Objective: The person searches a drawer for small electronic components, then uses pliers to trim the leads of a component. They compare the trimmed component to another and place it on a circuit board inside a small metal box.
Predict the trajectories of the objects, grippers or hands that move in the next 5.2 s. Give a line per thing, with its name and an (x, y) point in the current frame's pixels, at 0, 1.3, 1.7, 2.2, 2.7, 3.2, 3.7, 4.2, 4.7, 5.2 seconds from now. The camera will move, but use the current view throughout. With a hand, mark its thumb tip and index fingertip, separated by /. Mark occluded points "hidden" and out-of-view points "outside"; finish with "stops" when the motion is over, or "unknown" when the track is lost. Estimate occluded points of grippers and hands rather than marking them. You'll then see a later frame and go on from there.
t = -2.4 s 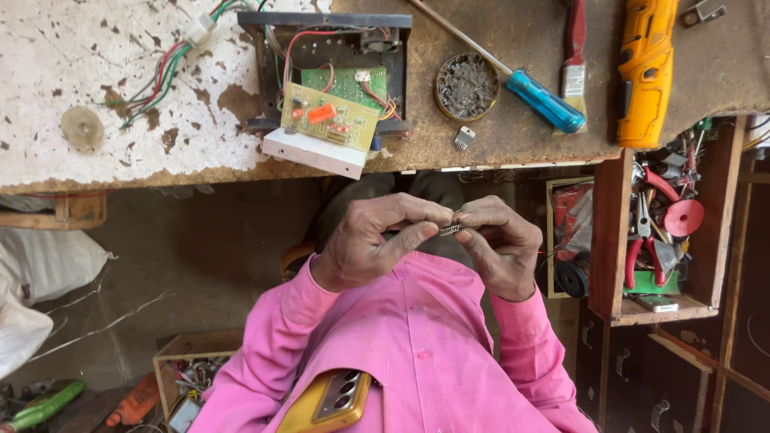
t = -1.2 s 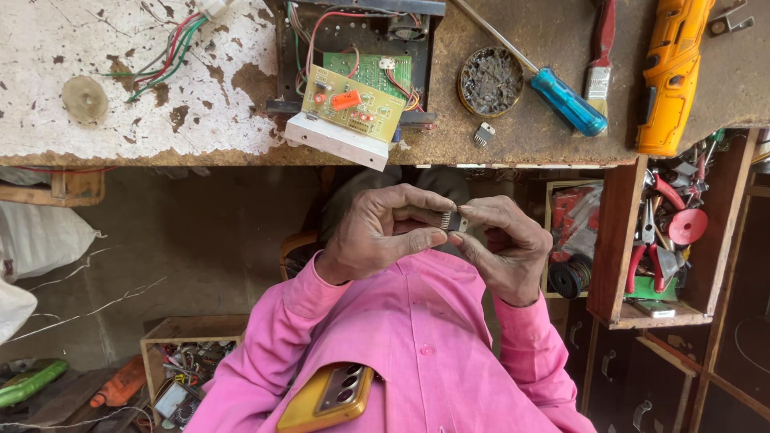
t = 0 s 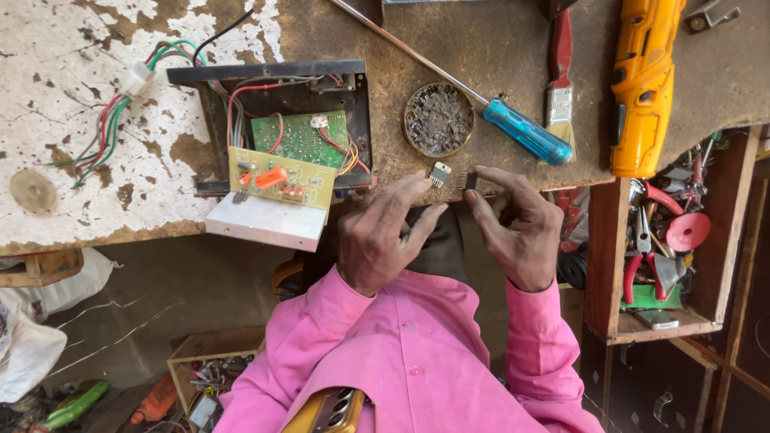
left hand: (436, 209)/(421, 182) (441, 194)/(419, 183) (439, 198)/(416, 188) (439, 198)/(415, 186) (439, 197)/(415, 185) (439, 197)/(416, 182) (431, 197)/(417, 176) (432, 204)/(418, 180) (308, 228)/(240, 215) (254, 213)/(238, 193)
right hand: (473, 197)/(483, 168) (473, 192)/(484, 165) (473, 192)/(482, 164) (472, 191)/(482, 164) (472, 190)/(481, 162) (470, 193)/(484, 161) (481, 193)/(498, 175) (482, 193)/(497, 170) (469, 199)/(471, 176) (419, 212)/(430, 191)

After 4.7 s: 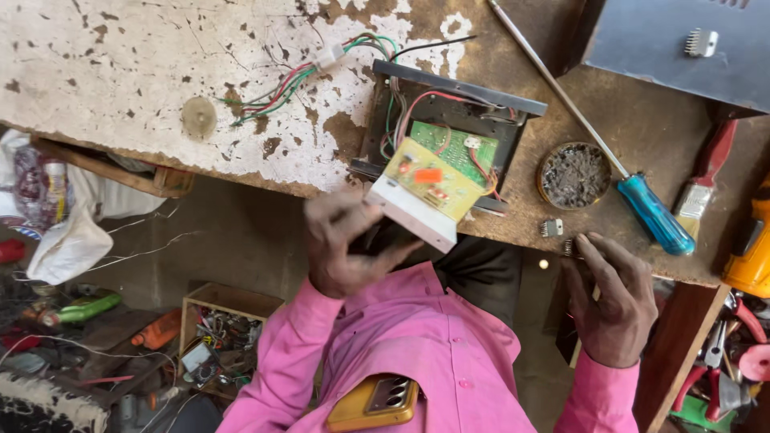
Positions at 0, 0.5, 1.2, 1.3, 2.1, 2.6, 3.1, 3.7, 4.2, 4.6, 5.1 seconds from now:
black multi-pin IC chip: (569, 248) hidden hidden hidden (452, 216) (440, 213) (423, 205) (419, 204) (418, 204) (422, 211) (425, 213)
left hand: (427, 237)/(386, 206) (386, 207)/(392, 188) (390, 214)/(382, 193) (389, 214)/(382, 194) (387, 219)/(386, 199) (384, 220)/(386, 201) (382, 216)/(383, 199) (381, 218)/(382, 196) (380, 224)/(379, 199) (383, 214)/(380, 205) (400, 242)/(386, 200)
right hand: (566, 261)/(582, 242) (539, 259)/(563, 246) (465, 238)/(447, 203) (466, 241)/(449, 204) (474, 240)/(468, 214) (472, 243)/(452, 217) (457, 241)/(431, 202) (452, 239)/(426, 197) (450, 243)/(432, 201) (445, 251)/(443, 214) (463, 260)/(454, 229)

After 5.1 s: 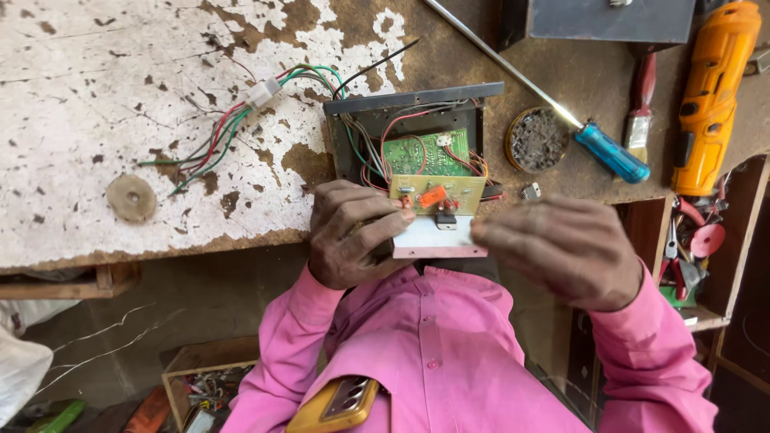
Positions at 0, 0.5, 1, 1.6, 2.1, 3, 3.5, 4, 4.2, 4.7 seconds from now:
black multi-pin IC chip: (445, 219) (461, 221) (467, 212) hidden hidden hidden hidden hidden hidden (524, 269)
yellow circuit board with aluminium heatsink: (437, 208) (463, 212) (504, 202) (436, 203) (440, 209) stops
red-handled wire cutters: hidden hidden hidden (677, 218) (677, 218) (703, 253) (706, 252) (701, 253) (699, 253) (694, 254)
small yellow screwdriver: hidden hidden hidden hidden (701, 212) (701, 212) (701, 212) (687, 198) (682, 192) (742, 251)
left hand: (426, 252)/(407, 220) (459, 262)/(449, 220) (447, 248)/(480, 209) (358, 239)/(383, 219) (399, 259)/(405, 243) (528, 274)/(529, 251) (552, 289)/(565, 273) (557, 293)/(565, 279) (546, 287)/(552, 271) (526, 281)/(530, 263)
right hand: (496, 251)/(484, 227) (483, 250)/(511, 217) (485, 259)/(497, 250) (533, 263)/(553, 252) (680, 290)/(709, 288) (685, 260)/(698, 246) (680, 256)/(699, 251) (657, 191)/(675, 186) (655, 186)/(666, 183) (737, 251)/(748, 251)

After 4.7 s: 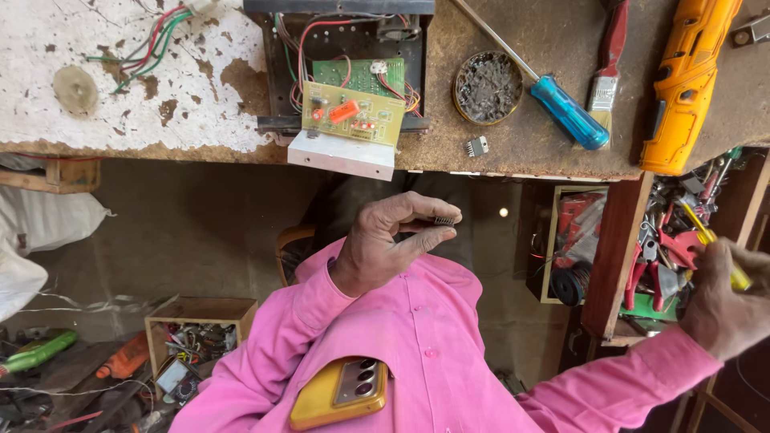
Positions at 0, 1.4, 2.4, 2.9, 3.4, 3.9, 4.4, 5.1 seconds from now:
black multi-pin IC chip: (444, 220) (432, 257) (443, 255) (429, 268) (434, 271) (435, 271) (433, 272) (437, 267)
small yellow screwdriver: (715, 245) (681, 273) (650, 272) stops
left hand: (447, 235)/(451, 214) (428, 269)/(434, 242) (430, 269)/(437, 239) (419, 281)/(430, 251) (425, 285)/(436, 259) (424, 284)/(433, 259) (424, 286)/(433, 262) (425, 276)/(434, 254)
right hand: (715, 251)/(729, 253) (657, 264)/(680, 263) (452, 256)/(486, 245) (440, 264)/(482, 269) (444, 269)/(494, 282) (444, 273)/(499, 277) (442, 272)/(501, 278) (447, 269)/(461, 265)

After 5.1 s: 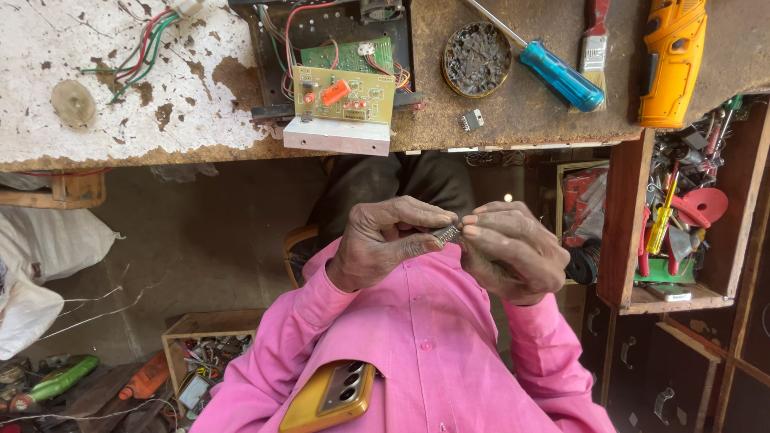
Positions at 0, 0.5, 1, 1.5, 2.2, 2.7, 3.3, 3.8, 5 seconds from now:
black multi-pin IC chip: (446, 233) (448, 236) (459, 243) stops
left hand: (436, 245)/(443, 221) (440, 246)/(445, 227) (446, 254)/(452, 236) (442, 259)/(450, 237) (445, 259)/(457, 229) (446, 259)/(455, 233) (443, 261)/(454, 233) (445, 259)/(457, 232) (449, 262)/(460, 238)
right hand: (457, 235)/(471, 227) (458, 242)/(466, 233) (464, 256)/(477, 240) (474, 250)/(485, 237) (460, 241)/(475, 233) stops

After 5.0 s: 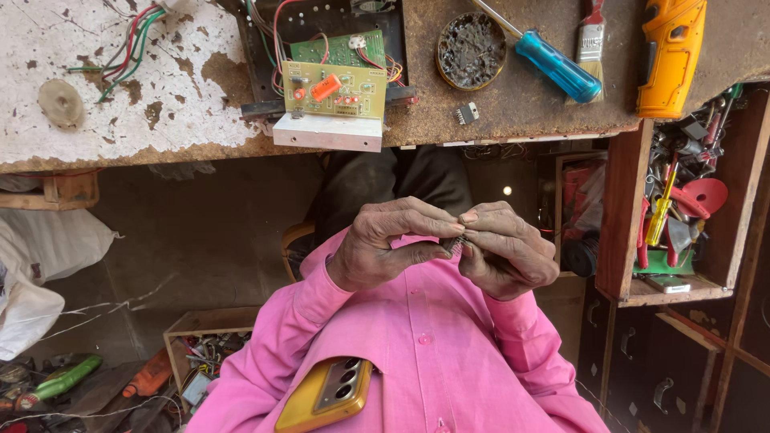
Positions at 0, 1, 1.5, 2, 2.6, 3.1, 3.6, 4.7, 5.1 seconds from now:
left hand: (445, 258)/(455, 233) (445, 250)/(450, 223) stops

